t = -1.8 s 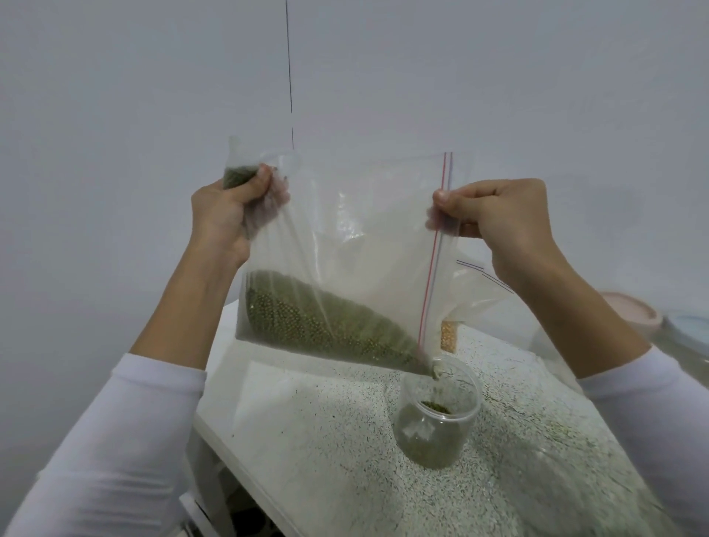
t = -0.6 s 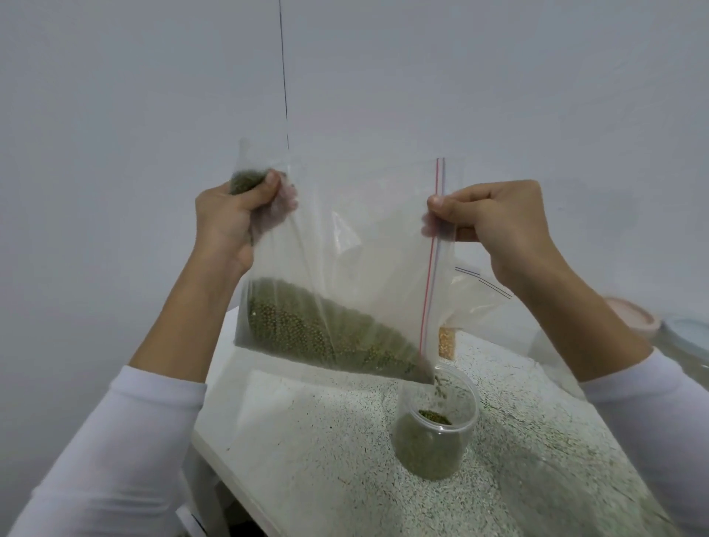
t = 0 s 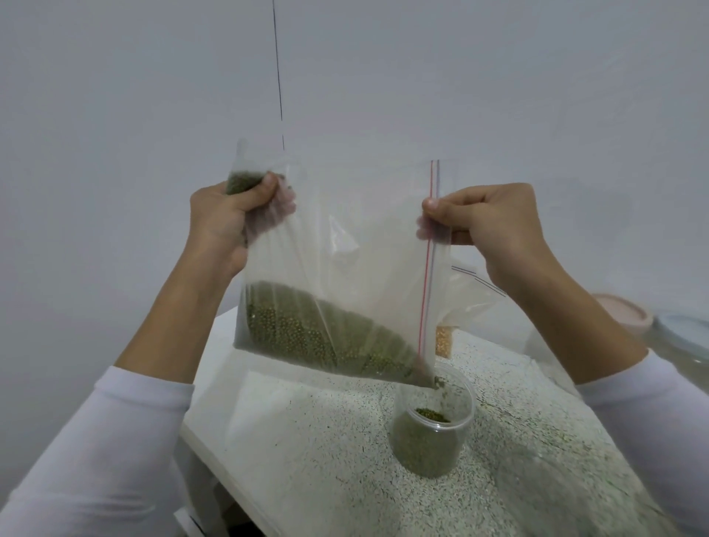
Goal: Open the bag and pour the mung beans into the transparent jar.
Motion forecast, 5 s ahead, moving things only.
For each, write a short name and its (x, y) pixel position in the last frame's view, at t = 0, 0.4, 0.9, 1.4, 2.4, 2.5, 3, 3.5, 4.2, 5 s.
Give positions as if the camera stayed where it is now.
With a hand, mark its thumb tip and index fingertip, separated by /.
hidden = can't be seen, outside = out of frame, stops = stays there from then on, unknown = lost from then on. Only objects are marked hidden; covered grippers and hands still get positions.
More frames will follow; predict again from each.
left hand: (278, 183)/(286, 184) (271, 175)/(275, 178) (266, 167)/(269, 169) (267, 172)/(270, 174) (274, 171)/(277, 170) (282, 171)/(283, 172) (277, 167)/(278, 166) (282, 173)/(287, 171) (259, 172)/(260, 173) (236, 190)/(236, 196)

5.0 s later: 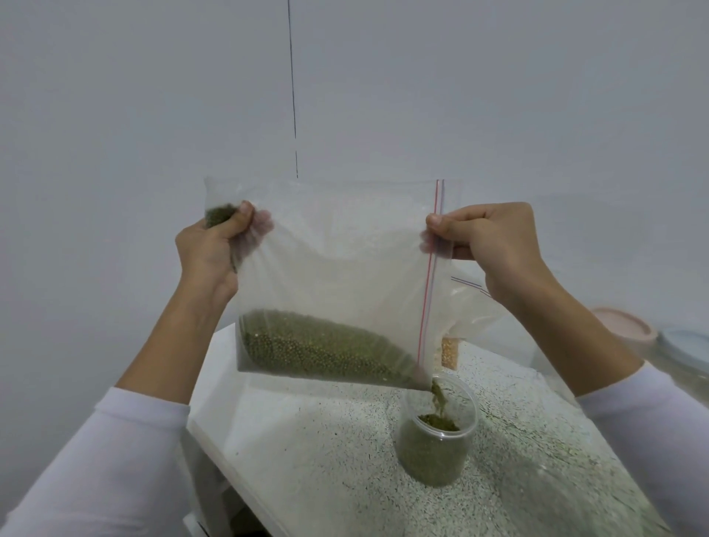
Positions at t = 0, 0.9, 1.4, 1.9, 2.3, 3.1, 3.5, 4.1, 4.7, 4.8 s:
clear zip bag of mung beans: (338, 285) (332, 282) (332, 282) (338, 290) (348, 289) (352, 296) (353, 292) (347, 297) (347, 289) (345, 299)
left hand: (255, 207)/(255, 213) (252, 201)/(246, 203) (256, 193)/(257, 201) (276, 194)/(275, 201) (286, 194)/(286, 200) (301, 198)/(301, 204) (302, 195)/(302, 201) (296, 198)/(295, 205) (285, 191)/(286, 199) (294, 194)/(294, 204)
right hand: (427, 219)/(432, 228) (421, 217)/(426, 227) (423, 219)/(429, 229) (427, 226)/(434, 236) (436, 224)/(441, 235) (435, 235)/(441, 245) (436, 233)/(441, 243) (431, 240)/(436, 248) (434, 230)/(437, 240) (427, 239)/(432, 247)

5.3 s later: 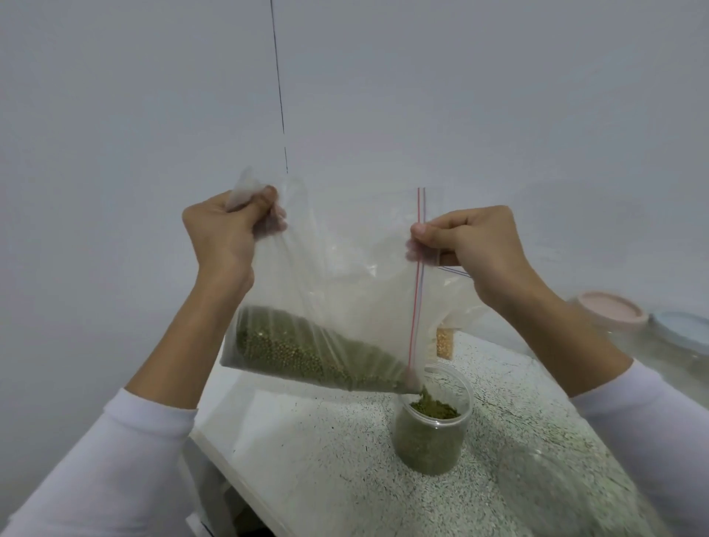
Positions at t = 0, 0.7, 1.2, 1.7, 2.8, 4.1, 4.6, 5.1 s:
left hand: (271, 186)/(270, 194) (259, 184)/(261, 192) (260, 187)/(261, 197) (267, 191)/(266, 199) (271, 189)/(271, 197) (267, 188)/(269, 196) (256, 190)/(257, 198) (255, 187)/(256, 197)

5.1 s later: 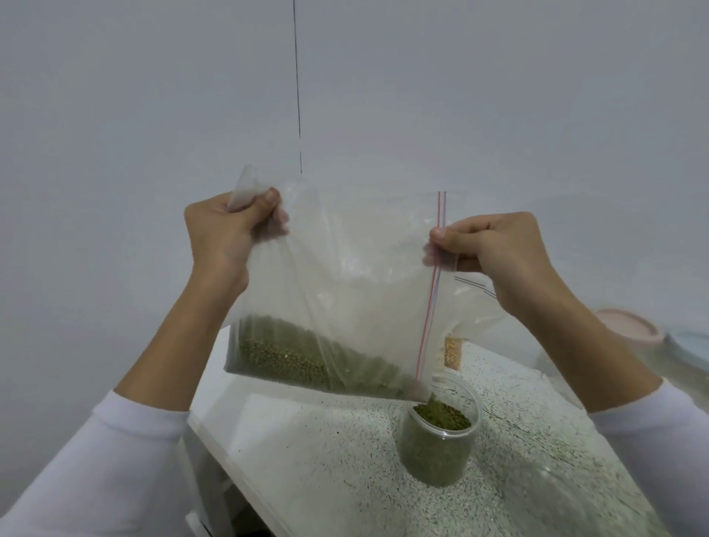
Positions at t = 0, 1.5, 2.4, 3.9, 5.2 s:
clear zip bag of mung beans: (339, 295) (343, 289) (345, 293) stops
left hand: (275, 190)/(277, 200) (281, 187)/(281, 195) (285, 191)/(286, 199) (304, 192)/(303, 199) (298, 190)/(298, 198)

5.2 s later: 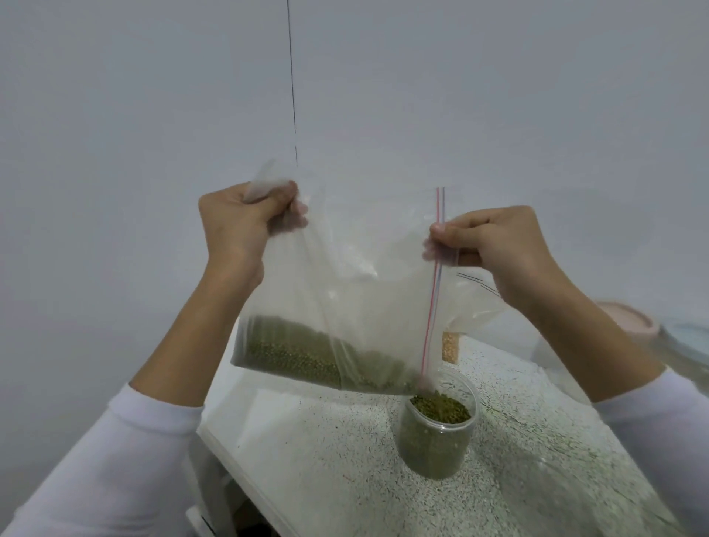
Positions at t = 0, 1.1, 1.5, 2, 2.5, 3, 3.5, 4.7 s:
left hand: (293, 185)/(293, 193) (277, 182)/(278, 188) (289, 187)/(288, 192) (289, 189)/(290, 196) (278, 188)/(280, 193) (284, 182)/(284, 190) (285, 182)/(285, 190) (280, 174)/(282, 181)

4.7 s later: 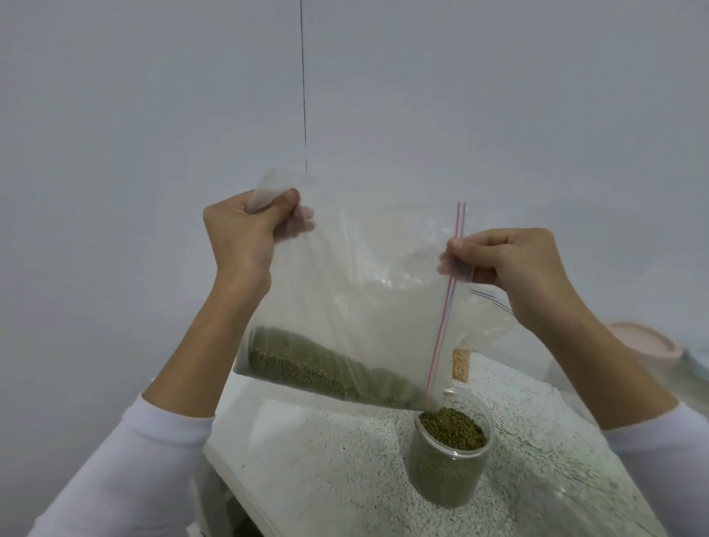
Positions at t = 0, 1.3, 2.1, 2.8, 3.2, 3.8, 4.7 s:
clear zip bag of mung beans: (354, 302) (369, 307) (371, 309) (362, 304) (357, 298) (359, 304) (370, 305)
left hand: (295, 193)/(296, 200) (313, 212)/(315, 220) (317, 204)/(319, 212) (304, 196)/(305, 206) (295, 191)/(296, 199) (299, 200)/(301, 207) (317, 198)/(318, 206)
right hand: (448, 243)/(450, 250) (460, 252)/(464, 259) (464, 254)/(466, 260) (458, 247)/(459, 256) (457, 240)/(460, 250) (453, 247)/(455, 255) (462, 248)/(463, 258)

